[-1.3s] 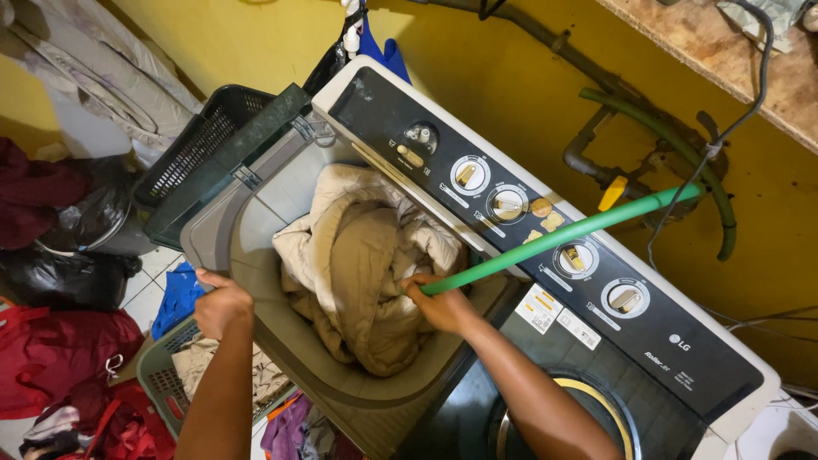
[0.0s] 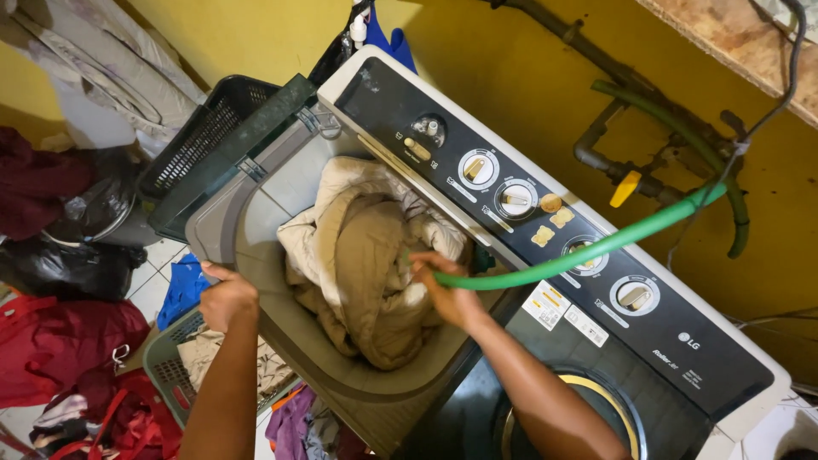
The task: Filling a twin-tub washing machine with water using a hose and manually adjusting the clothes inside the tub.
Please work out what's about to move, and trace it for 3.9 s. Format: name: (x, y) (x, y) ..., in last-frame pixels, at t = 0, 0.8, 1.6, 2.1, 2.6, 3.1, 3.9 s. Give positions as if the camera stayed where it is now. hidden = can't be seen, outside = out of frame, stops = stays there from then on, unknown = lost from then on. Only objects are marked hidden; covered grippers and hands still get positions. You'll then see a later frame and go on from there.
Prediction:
bright green water hose: (582, 256) (580, 259) (573, 239) (573, 249) (573, 245) (573, 238) (572, 236)

